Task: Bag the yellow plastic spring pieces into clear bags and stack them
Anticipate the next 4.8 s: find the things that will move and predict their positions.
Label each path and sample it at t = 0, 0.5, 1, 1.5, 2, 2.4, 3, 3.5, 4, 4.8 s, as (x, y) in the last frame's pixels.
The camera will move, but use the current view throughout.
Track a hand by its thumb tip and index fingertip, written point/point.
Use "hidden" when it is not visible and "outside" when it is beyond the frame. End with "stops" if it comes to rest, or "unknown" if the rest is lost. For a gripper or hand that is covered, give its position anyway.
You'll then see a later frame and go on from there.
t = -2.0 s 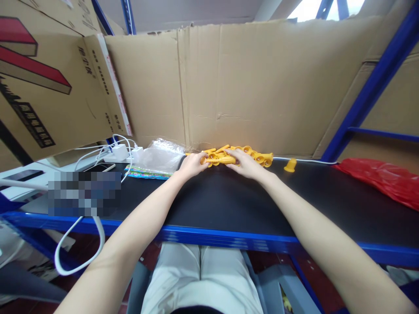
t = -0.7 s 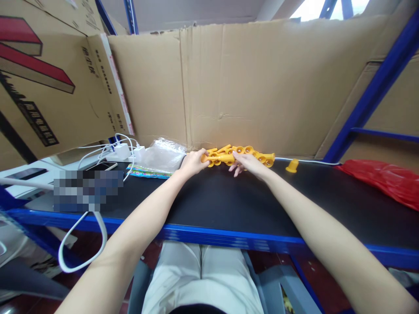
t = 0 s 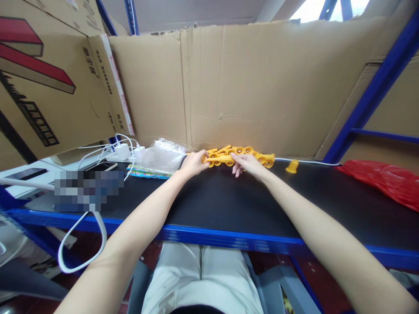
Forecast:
yellow T-handled spring piece: (221, 159) (221, 159) (222, 159) (223, 160) (223, 160) (221, 159) (221, 159) (241, 144) (238, 136) (223, 150)
left hand: (207, 164)/(208, 157) (208, 163)/(209, 157) (210, 164)/(210, 157) (211, 164)/(211, 158) (210, 164)/(209, 158) (208, 164)/(208, 159) (211, 164)/(210, 157) (193, 167)/(190, 163) (200, 167)/(197, 171) (207, 169)/(203, 174)
right hand: (231, 154)/(234, 165) (231, 161)/(229, 156) (232, 151)/(234, 165) (233, 152)/(236, 168) (235, 150)/(230, 167) (229, 159)/(227, 155) (230, 156)/(229, 156) (252, 143)/(254, 144) (242, 142)/(245, 134) (222, 158)/(220, 144)

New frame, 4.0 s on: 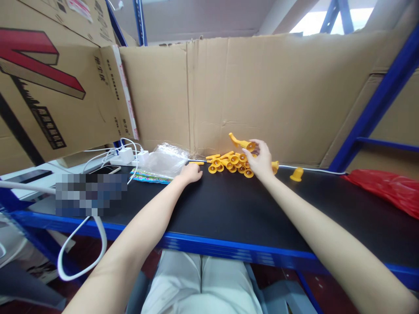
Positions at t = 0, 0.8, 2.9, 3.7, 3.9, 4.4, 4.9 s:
yellow T-handled spring piece: (242, 143) (226, 156) hidden hidden hidden hidden hidden
yellow handle with metal spring: (197, 163) hidden (211, 177) (212, 177) (212, 178) (212, 177) (212, 173)
yellow flared plastic piece: (297, 174) (297, 174) (277, 176) (239, 179) (237, 178) (233, 176) (231, 174)
left hand: (202, 172)/(199, 176) (209, 174)/(206, 180) (206, 180)/(204, 177) (206, 180)/(204, 177) (206, 180)/(204, 177) (206, 181)/(205, 177) (208, 177)/(209, 171)
right hand: (246, 149)/(249, 141) (225, 164)/(223, 150) (274, 182)/(276, 178) (242, 182)/(242, 175) (240, 182)/(240, 176) (236, 180)/(235, 175) (233, 177)/(230, 169)

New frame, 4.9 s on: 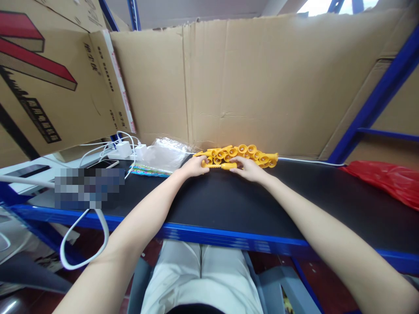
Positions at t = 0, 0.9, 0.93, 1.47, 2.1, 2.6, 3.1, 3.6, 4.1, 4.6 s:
yellow handle with metal spring: (211, 166) (212, 160) (212, 160) (212, 160) (212, 159) (213, 159) (212, 160) (213, 161) (213, 161) (235, 138)
yellow flared plastic piece: (229, 166) (228, 159) (228, 159) (228, 160) (228, 159) (228, 158) (228, 160) (227, 160) (228, 160) (254, 140)
left hand: (207, 169)/(208, 164) (210, 165)/(209, 159) (209, 164)/(209, 159) (210, 164)/(210, 158) (211, 163)/(210, 157) (213, 165)/(209, 157) (215, 165)/(210, 158) (216, 165)/(211, 158) (216, 165)/(211, 158) (219, 164)/(218, 149)
right hand: (232, 170)/(229, 162) (232, 163)/(231, 152) (233, 163)/(232, 152) (235, 154)/(238, 164) (235, 157)/(237, 164) (233, 161)/(232, 152) (233, 159)/(233, 158) (234, 157)/(233, 161) (234, 155)/(234, 162) (260, 137)/(261, 141)

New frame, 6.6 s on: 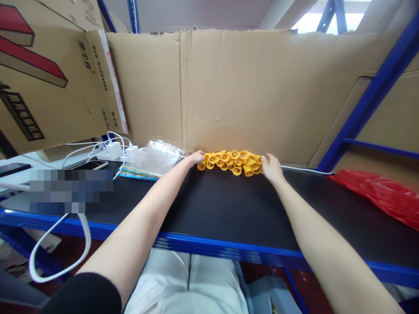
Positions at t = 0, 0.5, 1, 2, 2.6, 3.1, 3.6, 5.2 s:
yellow flared plastic piece: hidden hidden hidden (266, 159) (264, 149) (248, 141) (211, 169) (193, 172)
clear plastic bag: (154, 158) (154, 158) (154, 158) (155, 157) (170, 148) (176, 168) (169, 168) (177, 170)
right hand: (263, 157)/(265, 154) (263, 158)/(264, 154) (261, 158)/(264, 155) (264, 160)/(268, 157) (264, 153)/(269, 150) (249, 148)/(254, 142) (219, 174)/(217, 166) (195, 178)/(196, 176)

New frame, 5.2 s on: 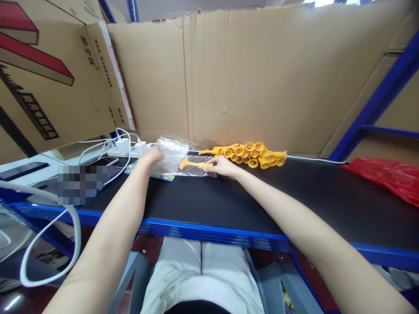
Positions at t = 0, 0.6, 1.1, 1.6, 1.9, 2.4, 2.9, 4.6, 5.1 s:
yellow flared plastic piece: (202, 166) (202, 164) (199, 158) (198, 165) (194, 169) (188, 170) stops
clear plastic bag: (187, 163) (190, 161) (192, 157) (203, 167) (203, 167) (201, 165) (199, 163) (197, 166) (197, 166)
left hand: (163, 156)/(164, 155) (172, 157)/(175, 149) (172, 141)/(172, 138) (185, 157)/(186, 152) (183, 159)/(185, 154) (178, 160)/(178, 158) (177, 160)/(177, 158) (174, 160)/(175, 151) (172, 161)/(176, 153)
right hand: (205, 171)/(204, 169) (207, 167)/(207, 163) (202, 161)/(202, 156) (209, 170)/(204, 165) (204, 176)/(199, 167) (205, 170)/(202, 163) (218, 156)/(214, 154) unknown

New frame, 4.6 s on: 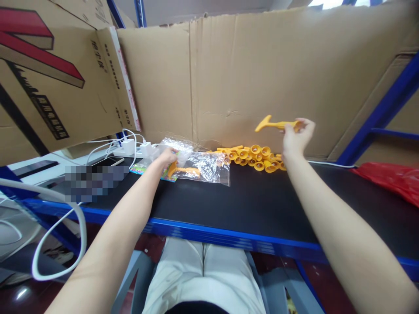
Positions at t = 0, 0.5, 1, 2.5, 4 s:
clear plastic bag: (200, 167) (201, 168) (205, 174) (213, 176) (214, 174)
yellow T-handled spring piece: hidden (230, 160) (212, 166) stops
left hand: (177, 161)/(179, 152) (176, 162)/(180, 154) (185, 164)/(190, 157) (205, 167)/(203, 160) (204, 168)/(203, 161)

